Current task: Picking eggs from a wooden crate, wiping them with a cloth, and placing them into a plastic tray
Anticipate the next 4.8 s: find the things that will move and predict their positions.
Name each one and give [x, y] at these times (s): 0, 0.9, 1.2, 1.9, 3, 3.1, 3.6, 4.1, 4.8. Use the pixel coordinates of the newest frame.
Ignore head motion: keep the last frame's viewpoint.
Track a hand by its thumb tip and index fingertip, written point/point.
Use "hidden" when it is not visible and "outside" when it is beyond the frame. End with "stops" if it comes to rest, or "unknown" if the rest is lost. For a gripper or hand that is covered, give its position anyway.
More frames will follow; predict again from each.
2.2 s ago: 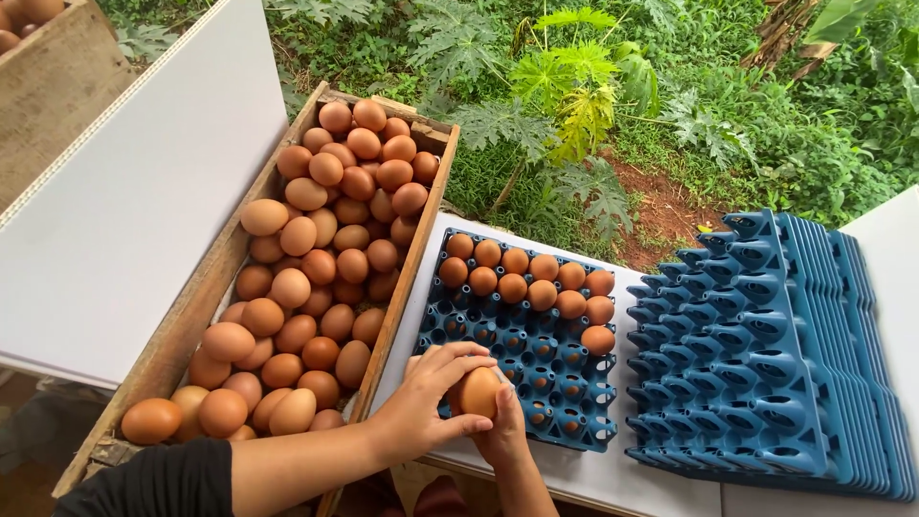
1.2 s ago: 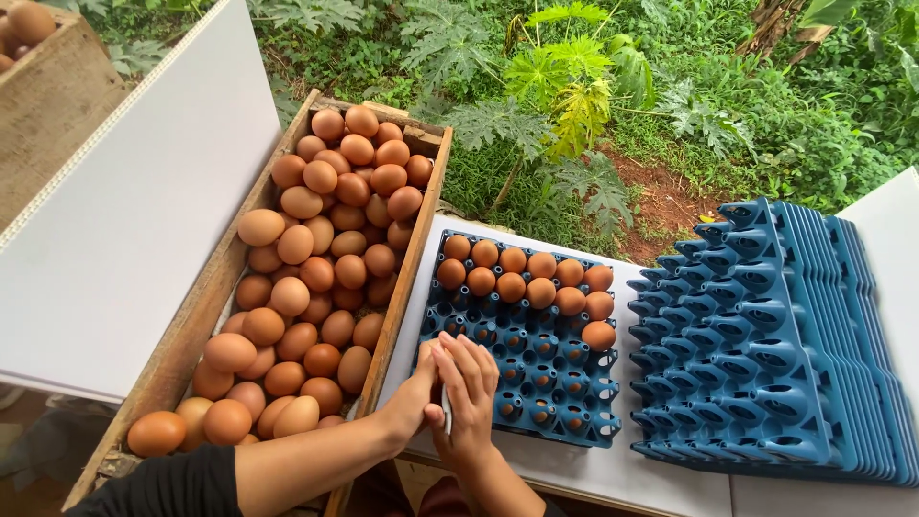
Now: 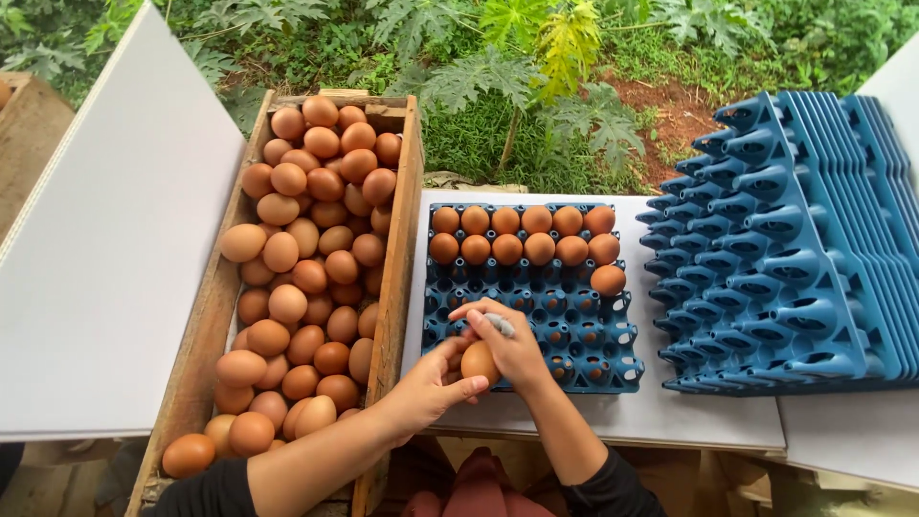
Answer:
light brown egg: [480, 363] [486, 365] [472, 351] [474, 365] hidden hidden hidden [443, 338] [433, 358]
small grey cloth: [497, 326] [493, 343] [487, 375] [496, 416] [459, 371] [463, 361] [462, 374] [472, 352] [452, 376]
left hand: [485, 381]/[485, 340] [493, 398]/[481, 348] [481, 378]/[468, 335] [493, 396]/[491, 342] [446, 356]/[477, 317] [452, 357]/[483, 328] [456, 355]/[471, 329] [444, 339]/[451, 321] [434, 320]/[461, 336]
right hand: [469, 312]/[452, 321] [497, 326]/[465, 334] [489, 345]/[460, 333] [480, 363]/[456, 361] [444, 344]/[422, 320] [447, 328]/[422, 319] [444, 348]/[428, 339] [475, 329]/[450, 315] [425, 379]/[437, 343]

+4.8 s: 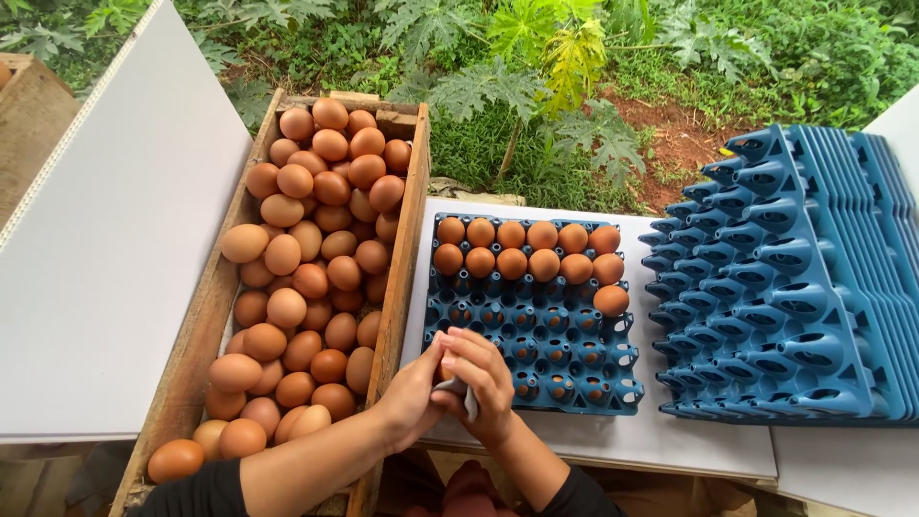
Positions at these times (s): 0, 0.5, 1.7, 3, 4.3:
light brown egg: [442, 376] [456, 383] [595, 309] [564, 305] [564, 305]
small grey cloth: [461, 395] [486, 387] [617, 321] [513, 346] [481, 383]
left hand: [439, 335]/[466, 352] [455, 341]/[480, 354] [482, 406]/[490, 361] [458, 394]/[467, 383] [285, 356]/[252, 336]
right hand: [433, 397]/[447, 361] [478, 365]/[467, 356] [575, 322]/[603, 296] [505, 340]/[495, 303] [475, 368]/[460, 353]

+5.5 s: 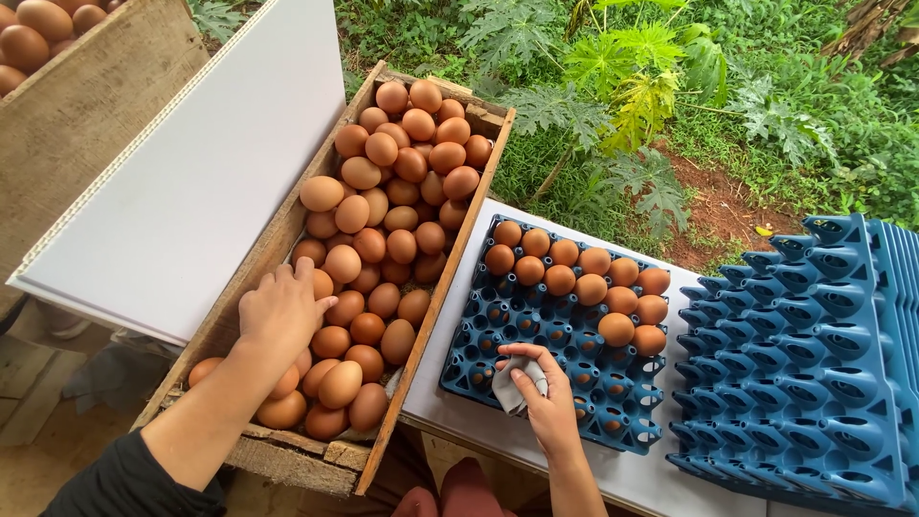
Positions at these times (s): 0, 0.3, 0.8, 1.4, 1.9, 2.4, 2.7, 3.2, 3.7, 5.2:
small grey cloth: [517, 383] [518, 384] [517, 384] [516, 384] [516, 383] [517, 383] [517, 383] [518, 382] [551, 380] [546, 390]
brown egg: [319, 284] [318, 282] [315, 284] [317, 293] [326, 297] [329, 298] [326, 294] [351, 292] [488, 337] [530, 373]
left hand: [336, 303]/[302, 272] [334, 301]/[299, 274] [329, 306]/[300, 274] [329, 316]/[297, 284] [344, 320]/[305, 286] [346, 316]/[306, 285] [347, 313]/[306, 292] [363, 294]/[355, 285] [485, 326]/[498, 328] [520, 346]/[549, 355]
right hand: [514, 367]/[505, 351] [515, 367]/[505, 351] [514, 368]/[505, 351] [514, 368]/[504, 352] [514, 367]/[505, 352] [514, 367]/[505, 351] [515, 367]/[505, 351] [516, 366]/[507, 349] [552, 369]/[564, 337] [539, 379]/[531, 352]

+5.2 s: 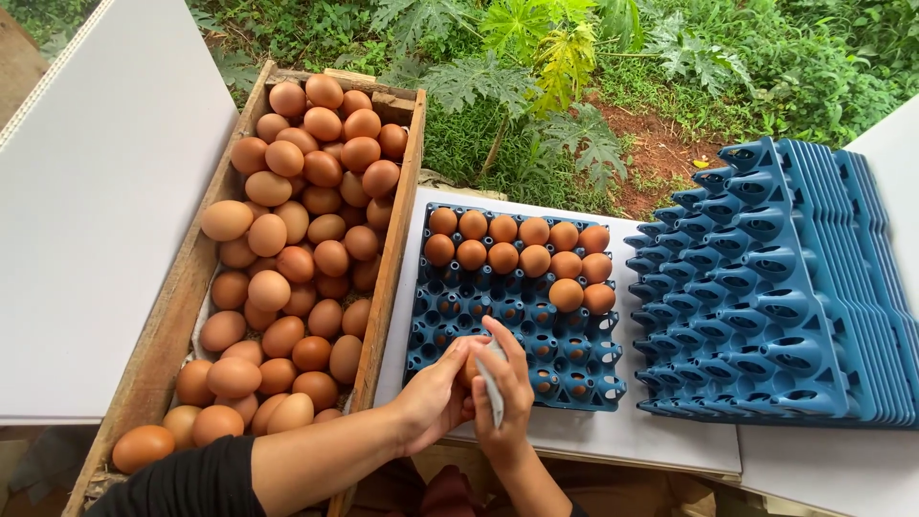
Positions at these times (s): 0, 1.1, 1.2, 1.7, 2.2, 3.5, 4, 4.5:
small grey cloth: [491, 383] [515, 402] [514, 390] [517, 389] [477, 403] [503, 391] [484, 417] [486, 416]
brown egg: [475, 368] [479, 371] [476, 373] [481, 384] [460, 380] [478, 375] [465, 383] [467, 380]
left hand: [465, 339]/[497, 342] [473, 339]/[499, 371] [470, 340]/[499, 370] [480, 345]/[501, 377] [463, 341]/[499, 353] [478, 347]/[509, 362] [483, 352]/[501, 364] [479, 349]/[497, 366]
right hand: [482, 374]/[470, 347] [505, 375]/[482, 368] [506, 368]/[480, 357] [499, 373]/[478, 363] [467, 389]/[456, 363] [499, 383]/[484, 354] [476, 399]/[465, 372] [476, 398]/[465, 371]

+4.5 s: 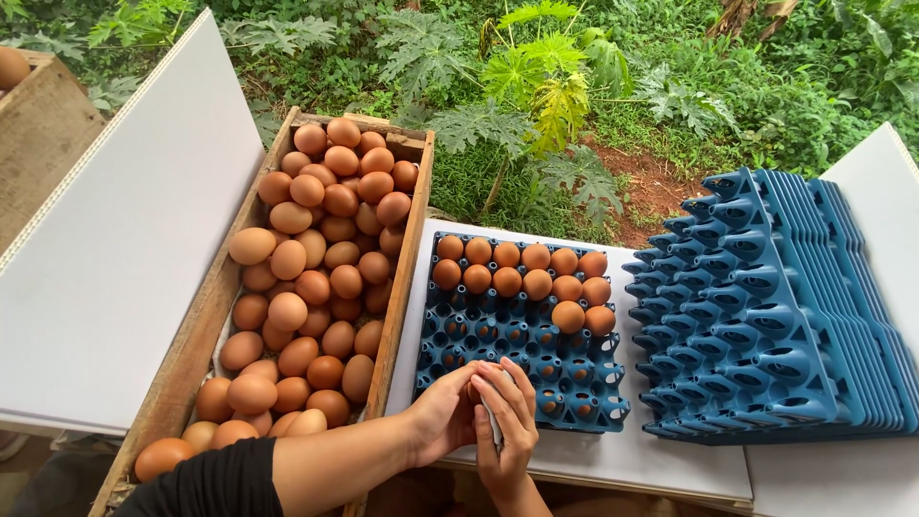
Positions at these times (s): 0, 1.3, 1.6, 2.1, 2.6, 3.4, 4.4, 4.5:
small grey cloth: [494, 422] [511, 383] [485, 397] [507, 385] [495, 365] [506, 356] [501, 374] [500, 374]
brown egg: [475, 391] [485, 377] [484, 380] [484, 385] [484, 378] stops
left hand: [486, 363]/[503, 378] [473, 354]/[499, 384] [469, 356]/[501, 380] [474, 360]/[490, 403] [473, 350]/[492, 392] [475, 352]/[498, 353] [494, 385]/[504, 352] [494, 385]/[503, 352]
right hand: [484, 406]/[474, 380] [510, 382]/[498, 346] [491, 405]/[467, 370] [507, 383]/[494, 348] [509, 368]/[481, 346] [521, 352]/[484, 340] [509, 386]/[489, 361] [507, 379]/[482, 358]

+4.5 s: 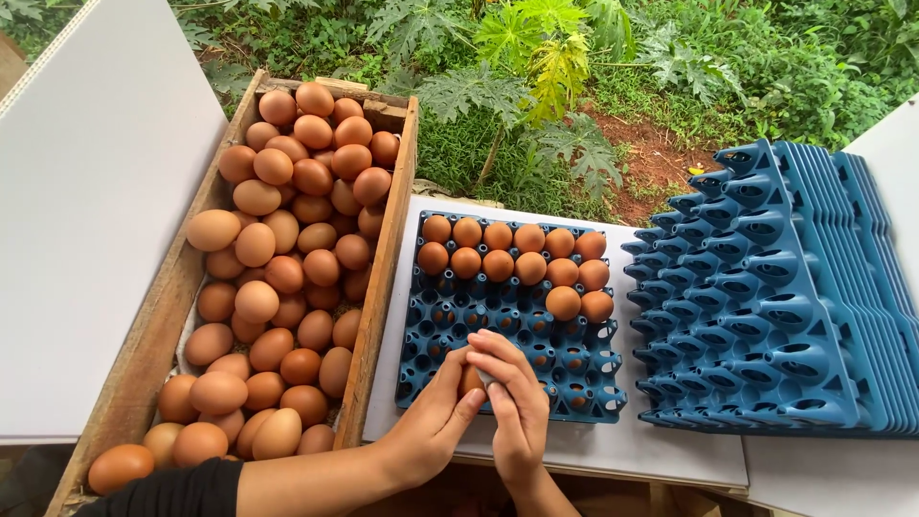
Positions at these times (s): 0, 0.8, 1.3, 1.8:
small grey cloth: [487, 378] [506, 362] [494, 372] [498, 380]
right hand: [495, 383]/[467, 359] [512, 373]/[490, 353] [497, 385]/[473, 346] [498, 388]/[474, 337]

